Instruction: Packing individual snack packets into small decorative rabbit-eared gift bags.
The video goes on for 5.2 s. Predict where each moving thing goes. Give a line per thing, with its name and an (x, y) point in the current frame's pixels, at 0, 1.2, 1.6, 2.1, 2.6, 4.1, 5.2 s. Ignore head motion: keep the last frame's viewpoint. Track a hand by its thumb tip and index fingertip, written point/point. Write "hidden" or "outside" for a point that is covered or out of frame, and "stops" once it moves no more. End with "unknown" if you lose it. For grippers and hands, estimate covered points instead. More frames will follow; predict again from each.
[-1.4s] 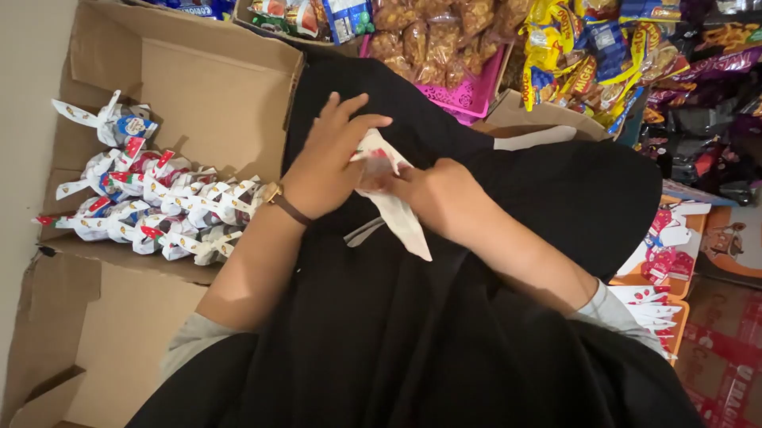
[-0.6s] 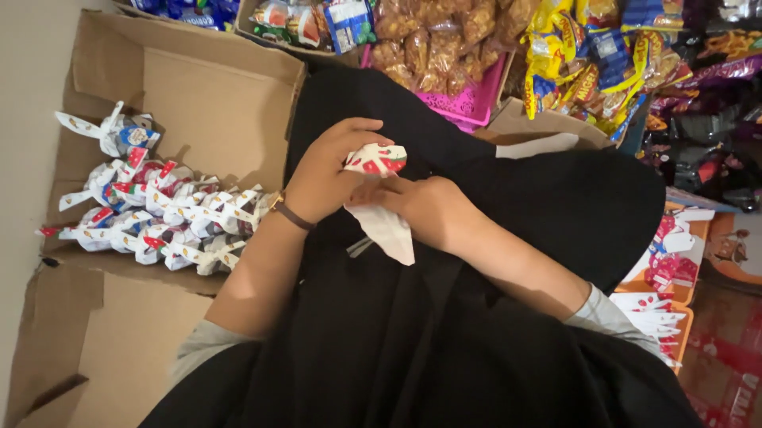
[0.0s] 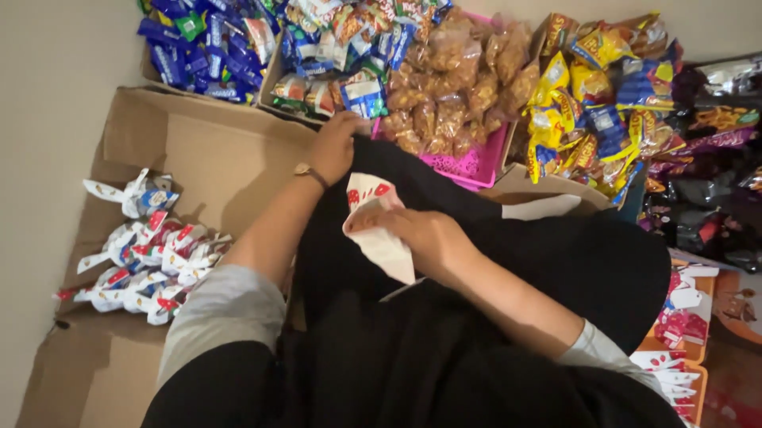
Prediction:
white strawberry-print rabbit-eared gift bag: (374, 221) (372, 236) (373, 237) (357, 226) (362, 230) (368, 237) (375, 248)
blue, white and green snack packet: (363, 96) (326, 236) (352, 283) (347, 286) (344, 224) (361, 225) hidden
left hand: (353, 137)/(367, 123) (318, 253)/(321, 211) (355, 301)/(344, 258) (341, 294)/(342, 263) (352, 227)/(329, 221) (358, 188)/(371, 181) (367, 215)/(389, 206)
right hand: (380, 241)/(363, 229) (389, 251)/(376, 238) (394, 257)/(395, 252) (385, 247)/(365, 212) (385, 253)/(367, 242) (387, 256)/(370, 257) (393, 250)/(373, 246)

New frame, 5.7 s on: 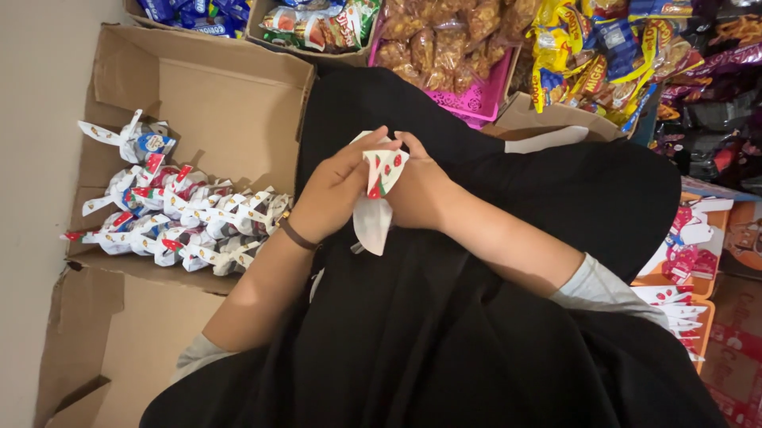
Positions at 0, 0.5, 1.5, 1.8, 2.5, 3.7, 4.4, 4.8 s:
white strawberry-print rabbit-eared gift bag: (376, 188) (373, 190) (376, 190) (371, 188) (346, 137) (342, 124) (356, 191) (356, 191)
small dark blue snack packet: hidden hidden hidden hidden hidden (176, 0) (275, 108) (347, 187)
left hand: (368, 162)/(397, 146) (366, 152)/(380, 134) (369, 146)/(386, 143) (356, 150)/(377, 141) (246, 57)/(287, 44) (184, 6)/(164, 2) (308, 189)/(327, 191) (338, 173)/(342, 182)
right hand: (394, 200)/(372, 187) (391, 195)/(364, 184) (404, 195)/(384, 187) (394, 190)/(374, 185) (379, 152)/(360, 140) (363, 131)/(349, 123) (377, 187)/(363, 186) (382, 191)/(365, 187)

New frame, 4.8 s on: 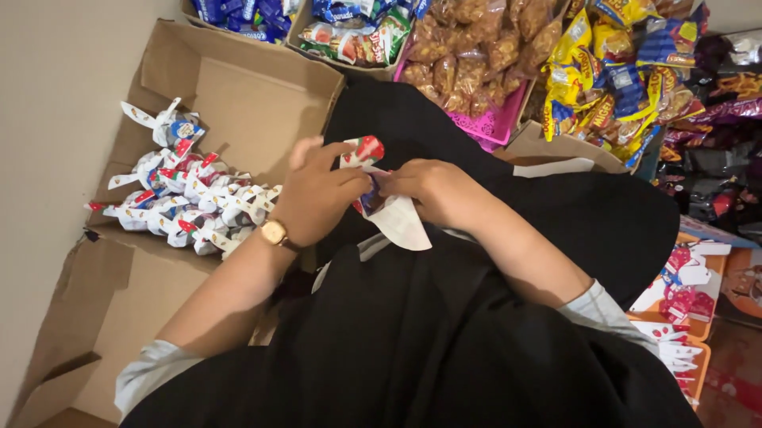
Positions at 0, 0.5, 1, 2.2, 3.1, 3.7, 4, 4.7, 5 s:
white strawberry-print rabbit-eared gift bag: (379, 196) (387, 191) (380, 181) (423, 173) (428, 179) (432, 185) (449, 188) (465, 189) (463, 195)
left hand: (365, 177)/(368, 185) (363, 187)/(375, 184) (362, 164)/(362, 166) (373, 120)/(398, 141) (376, 127)/(395, 149) (381, 129)/(402, 145) (402, 157)/(415, 120) (440, 152)/(451, 157) (432, 154)/(445, 171)
right hand: (402, 199)/(387, 194) (409, 200)/(388, 191) (407, 189)/(395, 189) (463, 155)/(429, 139) (443, 166)/(438, 149) (459, 156)/(464, 149) (518, 137)/(506, 137) (500, 135)/(499, 142) (529, 133)/(518, 140)

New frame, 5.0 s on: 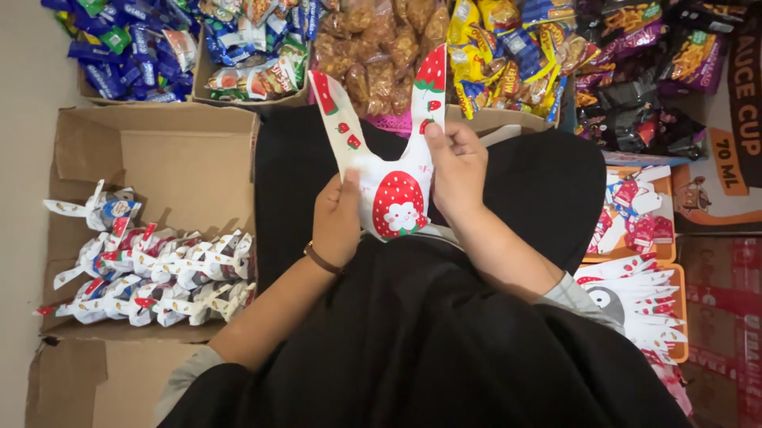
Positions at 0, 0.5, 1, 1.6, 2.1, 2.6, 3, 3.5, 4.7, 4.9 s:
white strawberry-print rabbit-eared gift bag: (393, 200) (429, 199) (482, 216) (497, 208) (507, 208) (511, 212) (505, 212) (488, 213) (473, 225) (474, 232)
white gift tag with red loop: hidden hidden hidden hidden hidden hidden (709, 175) (660, 147) (588, 169) (582, 177)
left hand: (349, 170)/(369, 181) (398, 162)/(410, 155) (454, 167)/(465, 163) (468, 156)/(480, 150) (479, 158)/(493, 151) (479, 158)/(494, 158) (471, 162)/(490, 162) (457, 163)/(471, 151) (447, 193)/(466, 187) (451, 192)/(464, 192)
right hand: (434, 123)/(429, 132) (473, 142)/(457, 144) (537, 170)/(521, 167) (550, 224)/(570, 226) (592, 222)/(589, 223) (656, 212)/(645, 205) (680, 179)/(676, 188) (661, 150)/(666, 140) (566, 184)/(584, 142) (570, 185)/(597, 133)

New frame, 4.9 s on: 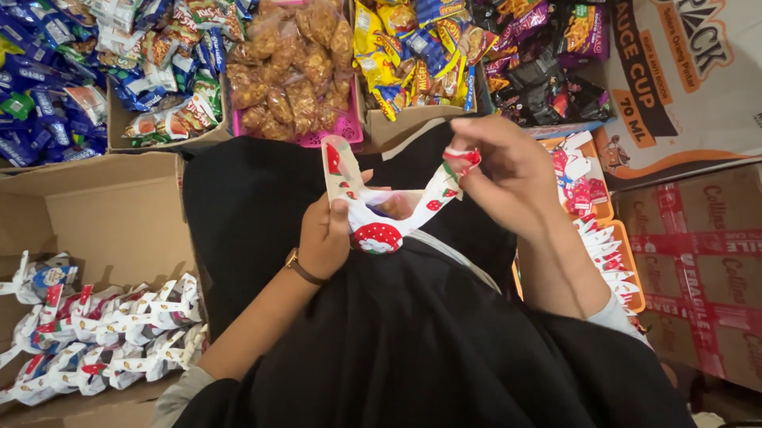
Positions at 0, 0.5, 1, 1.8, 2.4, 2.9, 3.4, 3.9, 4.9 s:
white strawberry-print rabbit-eared gift bag: (379, 226) (379, 227) (381, 230) (368, 217) (357, 213) (363, 215) (374, 225) (370, 220) (369, 218)
white gift tag with red loop: (460, 157) (447, 163) (460, 173) (439, 213) (423, 199) (412, 211) (417, 237) (417, 233) (410, 234)
left hand: (345, 193)/(368, 191) (342, 191)/(368, 199) (347, 199)/(379, 181) (314, 180)/(344, 171) (291, 172)/(326, 164) (304, 176)/(337, 173) (336, 187)/(357, 173) (316, 178)/(354, 170) (326, 192)/(347, 177)
right hand: (455, 167)/(458, 116) (440, 174)/(473, 107) (441, 177)/(471, 175) (423, 202)/(424, 151) (423, 186)/(429, 146) (424, 190)/(417, 180) (400, 192)/(414, 122) (395, 199)/(405, 126) (403, 170)/(394, 148)

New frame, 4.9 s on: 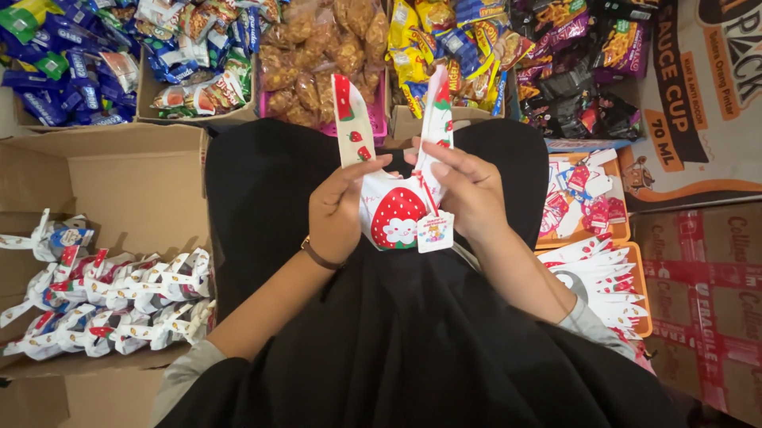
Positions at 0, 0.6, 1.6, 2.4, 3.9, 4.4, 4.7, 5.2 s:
white strawberry-print rabbit-eared gift bag: (395, 212) (402, 214) (406, 213) (398, 210) (378, 201) (386, 197) (396, 210) (393, 201)
white gift tag with red loop: (435, 232) (437, 236) (434, 229) hidden (405, 244) (408, 240) (439, 211) hidden
left hand: (355, 181)/(379, 168) (395, 209)/(405, 191) (387, 212)/(409, 207) (369, 187)/(390, 167) (354, 150)/(339, 126) (400, 208)/(373, 120) (408, 203)/(402, 150) (385, 175)/(393, 178)
right hand: (435, 166)/(428, 144) (425, 184)/(417, 181) (420, 187)/(434, 214) (418, 194)/(395, 186) (396, 229)/(385, 222) (401, 198)/(399, 192) (413, 171)/(428, 119) (401, 162)/(407, 102)

